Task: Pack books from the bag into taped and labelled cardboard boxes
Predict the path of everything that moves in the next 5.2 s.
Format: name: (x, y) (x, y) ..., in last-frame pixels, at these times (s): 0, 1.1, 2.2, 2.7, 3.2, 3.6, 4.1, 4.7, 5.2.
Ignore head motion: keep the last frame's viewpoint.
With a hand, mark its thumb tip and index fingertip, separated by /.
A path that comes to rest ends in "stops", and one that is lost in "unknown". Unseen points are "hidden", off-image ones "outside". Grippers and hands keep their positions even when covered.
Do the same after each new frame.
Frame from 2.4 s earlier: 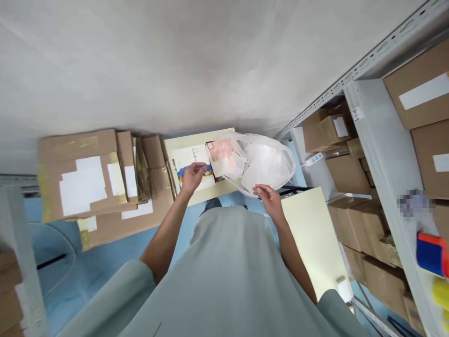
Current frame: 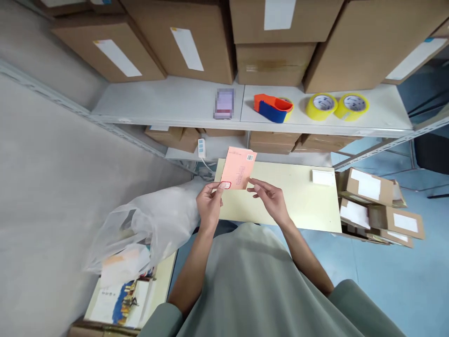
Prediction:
small pink book: (238, 168) (254, 188) (244, 188) (238, 191) (234, 201) (222, 206) (195, 229) (191, 235) (192, 222)
left hand: (226, 182)/(222, 186) (241, 194)/(239, 194) (231, 196)/(230, 193) (224, 200)/(223, 197) (216, 207)/(218, 207) (201, 217)/(206, 215) (165, 248)/(177, 251) (145, 264)/(173, 256) (180, 248)/(182, 241)
right hand: (254, 185)/(248, 180) (264, 185)/(262, 189) (254, 188)/(253, 191) (246, 195)/(246, 191) (241, 202)/(241, 200) (225, 204)/(228, 197) (188, 228)/(203, 227) (177, 227)/(192, 232) (178, 234)/(193, 223)

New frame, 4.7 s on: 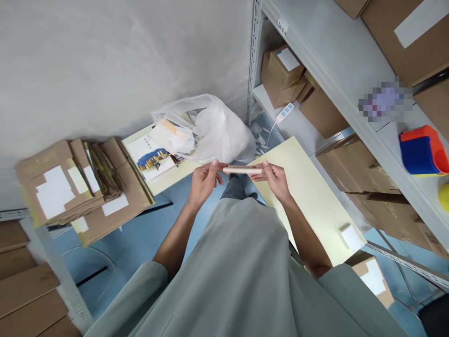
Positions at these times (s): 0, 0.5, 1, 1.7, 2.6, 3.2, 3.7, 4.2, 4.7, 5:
small pink book: (242, 170) (247, 162) (240, 162) (244, 159) (285, 152) stops
left hand: (220, 159)/(227, 172) (247, 175)/(245, 170) (240, 163)/(236, 159) (246, 151)/(245, 149) (281, 152)/(284, 145) (230, 155)/(226, 151) (187, 129)/(187, 124) (211, 142)/(215, 133) (209, 143)/(216, 135) (204, 135)/(209, 124)
right hand: (262, 160)/(254, 171) (247, 163)/(253, 165) (251, 162)/(249, 160) (267, 167)/(260, 165) (290, 162)/(292, 165) (261, 157)/(262, 160) (232, 139)/(235, 142) (198, 124)/(200, 128) (194, 121)/(197, 127) (198, 122)/(201, 127)

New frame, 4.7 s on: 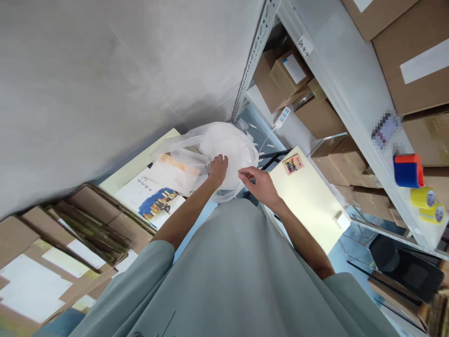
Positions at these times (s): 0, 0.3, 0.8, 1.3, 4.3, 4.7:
white foam wrapping sheet: hidden (224, 164) (223, 170) (227, 162) (304, 202) (305, 203)
left hand: (223, 169)/(227, 157) (224, 166)/(225, 151) (218, 160)/(206, 152) (239, 166)/(224, 166) (292, 181)/(290, 177) (298, 201)/(302, 192)
right hand: (239, 174)/(236, 175) (243, 174)/(240, 173) (224, 183)/(227, 159) (243, 189)/(237, 179) (325, 223)/(321, 227) (310, 210)/(314, 205)

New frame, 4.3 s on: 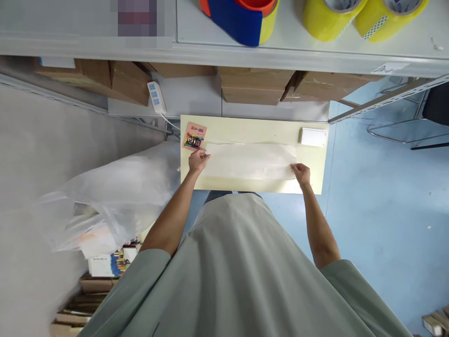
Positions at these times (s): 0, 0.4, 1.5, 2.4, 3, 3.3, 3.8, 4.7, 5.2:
small pink book: (194, 137) (194, 137) (194, 137) (193, 137) (192, 137) (223, 146) (269, 164) stops
left hand: (209, 155)/(207, 152) (234, 169)/(233, 154) (230, 174)/(234, 162) (191, 150)/(191, 140) (187, 141)/(186, 144) (215, 151)/(213, 154) (259, 170)/(260, 172) (259, 169)/(259, 170) (259, 168)/(259, 168)
right hand: (289, 162)/(292, 168) (255, 166)/(261, 154) (240, 172)/(244, 158) (206, 160)/(207, 151) (195, 153)/(197, 147) (227, 152)/(229, 153) (276, 170)/(275, 169) (287, 174)/(289, 175) (286, 173)/(286, 176)

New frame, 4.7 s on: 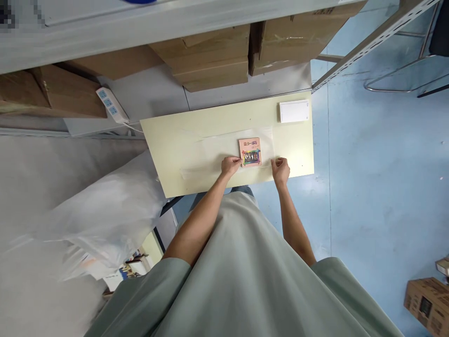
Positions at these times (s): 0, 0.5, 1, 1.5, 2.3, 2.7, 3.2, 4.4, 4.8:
small pink book: (250, 152) (250, 151) (248, 150) (245, 153) (245, 153) (244, 152) (242, 151) (227, 155) (228, 153)
white foam wrapping sheet: (230, 154) (229, 155) (227, 156) (228, 154) (228, 153) (226, 153) (222, 152) (215, 153) (216, 151)
left hand: (242, 160)/(243, 161) (242, 159)/(242, 160) (241, 159)/(241, 158) (239, 161)/(241, 163) (242, 162)/(236, 157) (254, 163)/(248, 162) (246, 166)/(246, 164) (222, 168)/(220, 169) (219, 159)/(223, 149)
right hand: (273, 160)/(276, 160) (272, 159)/(273, 162) (264, 161)/(265, 164) (247, 168)/(244, 168) (252, 140)/(255, 142) (251, 139)/(254, 139) (253, 151)/(243, 145) (230, 138)/(229, 139) (234, 144)/(235, 134)

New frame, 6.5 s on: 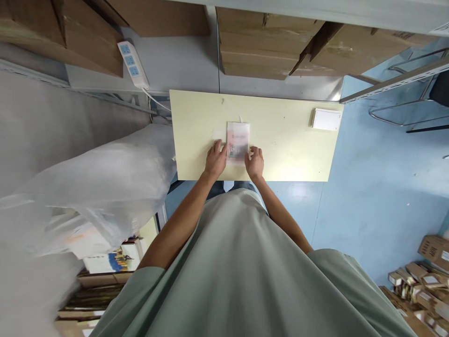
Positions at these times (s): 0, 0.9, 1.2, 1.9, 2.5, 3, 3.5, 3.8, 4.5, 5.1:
small pink book: (238, 144) (242, 144) (230, 142) (228, 146) (195, 131) (188, 126) (191, 128) stops
white foam wrapping sheet: (234, 143) (239, 144) (229, 141) (228, 145) (195, 129) (187, 124) stops
left hand: (229, 156)/(230, 145) (228, 157)/(231, 146) (218, 155)/(220, 149) (220, 159)/(222, 151) (190, 145)/(192, 134) (187, 145)/(188, 134) (192, 167)/(195, 163) (199, 184)/(202, 183) (131, 290)/(133, 280) (132, 315)/(108, 327)
right hand: (245, 152)/(246, 148) (244, 154)/(246, 151) (223, 155)/(229, 152) (240, 156)/(238, 149) (210, 142)/(207, 133) (205, 141)/(202, 130) (226, 157)/(223, 150) (224, 167)/(220, 162) (180, 239)/(180, 228) (142, 322)/(145, 308)

